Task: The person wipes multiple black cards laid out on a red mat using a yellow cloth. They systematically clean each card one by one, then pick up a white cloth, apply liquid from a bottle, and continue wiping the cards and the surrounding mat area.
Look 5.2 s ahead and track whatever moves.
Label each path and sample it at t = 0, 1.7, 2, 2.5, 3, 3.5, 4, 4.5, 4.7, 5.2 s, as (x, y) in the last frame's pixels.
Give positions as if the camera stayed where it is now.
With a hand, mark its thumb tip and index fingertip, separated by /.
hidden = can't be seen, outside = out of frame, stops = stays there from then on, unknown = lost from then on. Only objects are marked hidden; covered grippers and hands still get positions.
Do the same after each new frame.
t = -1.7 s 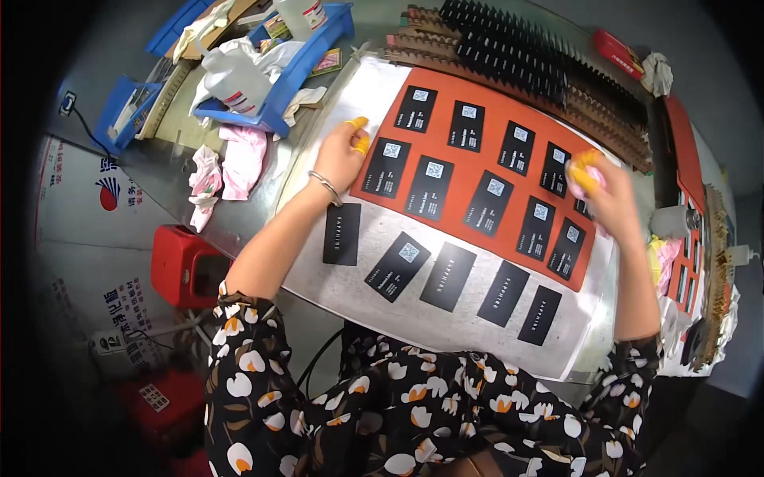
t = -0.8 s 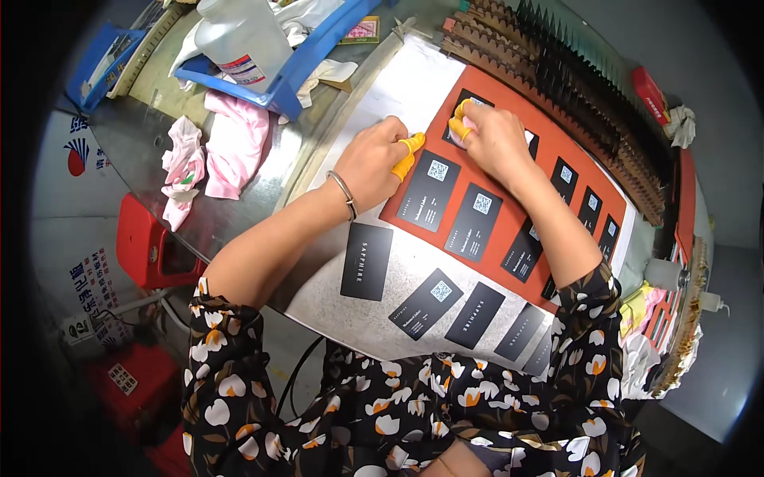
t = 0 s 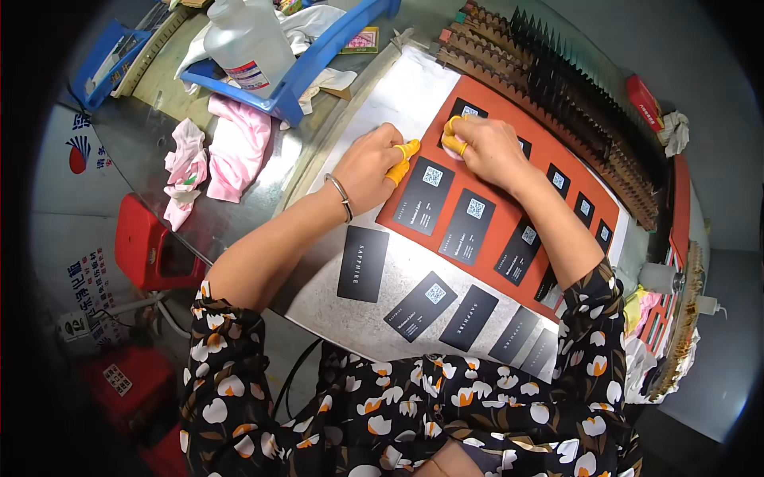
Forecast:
pink and white wiping cloth: (454, 143) (477, 139) (477, 125) (478, 125) (500, 143) (681, 309) (677, 279) (628, 246) (530, 176) (502, 178)
left hand: (398, 165)/(410, 153) (396, 166)/(411, 151) (389, 166)/(405, 154) (392, 166)/(408, 153) (392, 164)/(408, 151) (381, 147)/(399, 135) (370, 146)/(393, 133) (390, 156)/(407, 142) (393, 155)/(411, 142) (384, 162)/(409, 142)
right hand: (460, 134)/(461, 128) (479, 133)/(482, 129) (473, 126)/(474, 120) (473, 126)/(476, 123) (505, 141)/(504, 133) (694, 282)/(692, 282) (681, 277)/(684, 274) (626, 233)/(624, 233) (531, 171)/(532, 167) (506, 175)/(505, 167)

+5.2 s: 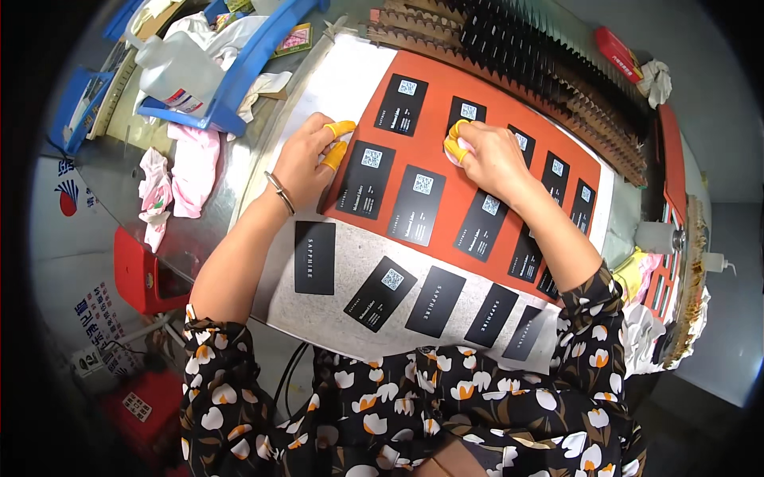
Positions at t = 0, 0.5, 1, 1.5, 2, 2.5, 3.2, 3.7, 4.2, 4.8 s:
pink and white wiping cloth: (457, 148) (454, 149) (465, 143) (475, 141) (482, 128) (469, 162) (460, 166) (557, 251) (579, 294) (694, 250)
left hand: (330, 152)/(351, 128) (335, 146)/(351, 126) (335, 143)/(349, 127) (332, 144)/(350, 126) (335, 144)/(349, 127) (334, 144)/(350, 126) (335, 142)/(349, 126) (498, 208)/(500, 160) (588, 295)/(584, 260) (484, 221)/(507, 193)
right hand: (461, 144)/(460, 135) (460, 143)/(457, 137) (474, 139)/(469, 133) (477, 142)/(477, 138) (488, 129)/(481, 122) (476, 156)/(472, 149) (460, 160)/(466, 156) (570, 215)/(561, 209) (605, 274)/(599, 261) (694, 245)/(696, 243)

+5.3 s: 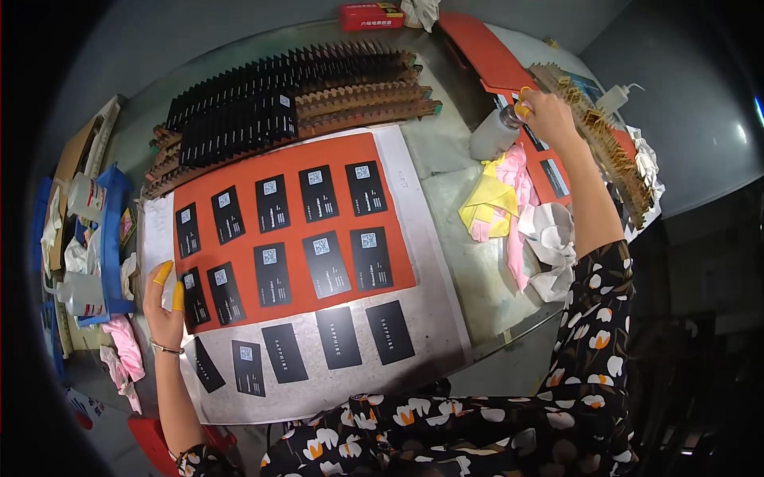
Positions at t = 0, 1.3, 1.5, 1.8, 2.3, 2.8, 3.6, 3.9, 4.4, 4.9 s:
pink and white wiping cloth: (524, 110) (280, 217) (280, 218) (286, 201) (295, 194) (293, 196) (286, 204) (294, 197) (356, 172) (336, 209)
left hand: (176, 287)/(169, 266) (167, 276)/(164, 258) stops
right hand: (520, 108)/(524, 100) (275, 211)/(277, 204) (277, 211)/(279, 204) (288, 205)/(284, 200) (299, 198)/(290, 196) (301, 196)/(291, 193) (288, 201)/(283, 198) (293, 202)/(292, 198) (349, 173)/(354, 167) (340, 204)/(335, 200)

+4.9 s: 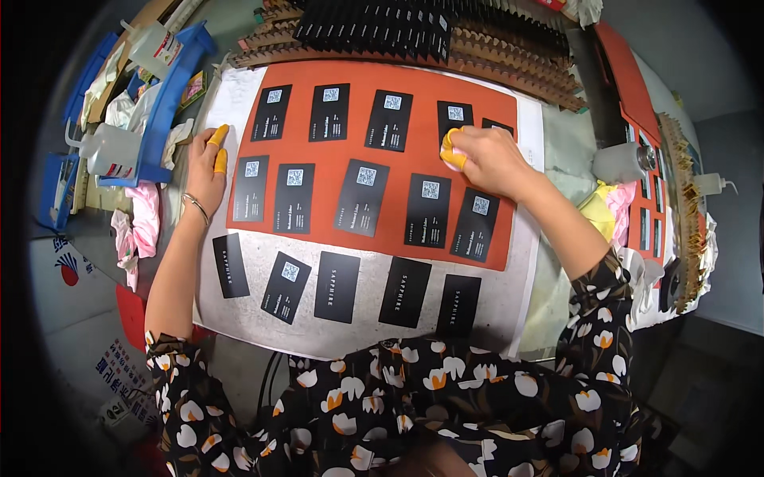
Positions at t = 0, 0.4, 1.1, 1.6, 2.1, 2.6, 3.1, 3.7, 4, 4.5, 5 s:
pink and white wiping cloth: (454, 155) (459, 130) (463, 158) (463, 159) (475, 146) (471, 157) (658, 170) (655, 158) (518, 159) (476, 132) (663, 160)
right hand: (461, 152)/(457, 146) (457, 135)/(459, 131) (464, 147)/(463, 141) (465, 150)/(464, 143) (478, 142)/(477, 138) (475, 150)/(473, 145) (653, 163)/(652, 156) (653, 150)/(655, 141) (520, 157)/(518, 147) (473, 132)/(475, 126) (656, 158)/(659, 151)

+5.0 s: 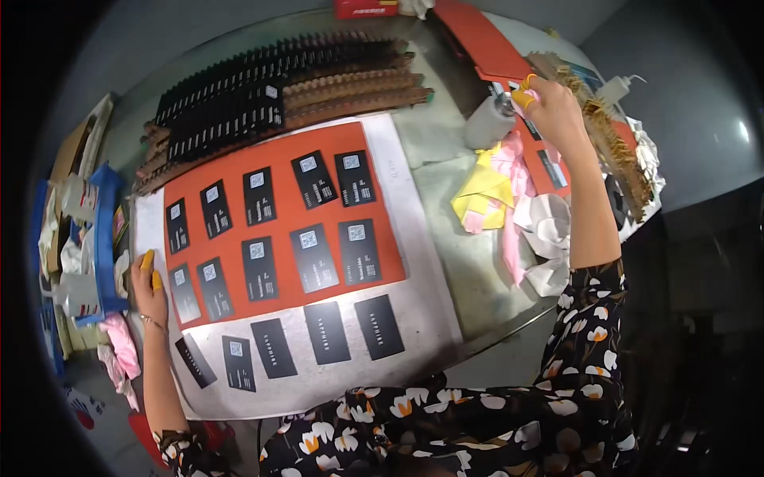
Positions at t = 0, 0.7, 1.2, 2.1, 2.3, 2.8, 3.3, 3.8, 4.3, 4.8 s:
pink and white wiping cloth: (526, 99) (452, 145) (360, 193) (372, 182) (378, 186) (364, 192) (359, 172) (344, 182) (296, 199) (265, 184)
right hand: (518, 102)/(520, 93) (442, 147)/(440, 137) (361, 192)/(361, 186) (374, 185)/(370, 180) (381, 180)/(376, 176) (370, 191)/(371, 188) (364, 176)/(361, 172) (344, 181)/(343, 174) (294, 198)/(293, 191) (261, 187)/(263, 181)

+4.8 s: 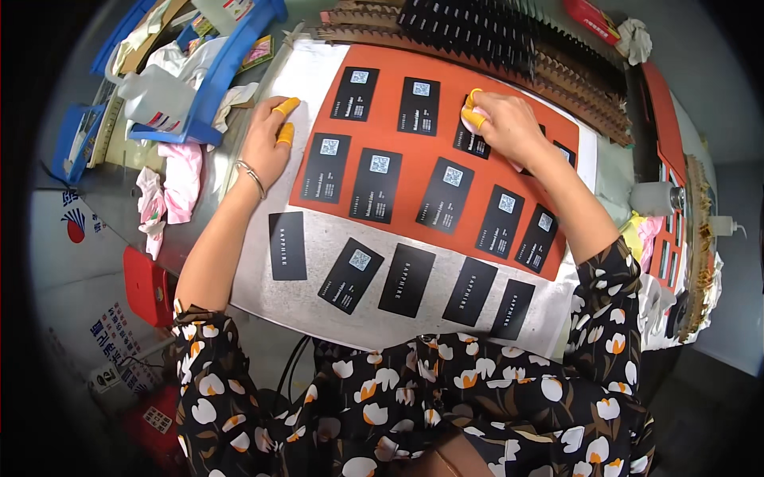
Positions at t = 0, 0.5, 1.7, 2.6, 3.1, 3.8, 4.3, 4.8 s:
pink and white wiping cloth: (474, 117) (414, 122) (369, 173) (497, 210) (514, 232) (546, 272) (548, 292) (554, 287)
right hand: (470, 117)/(472, 113) (410, 119)/(410, 111) (376, 170)/(365, 159) (486, 203)/(483, 200) (501, 227)/(502, 222) (532, 258)/(534, 257) (540, 276)/(539, 275) (544, 277)/(543, 276)

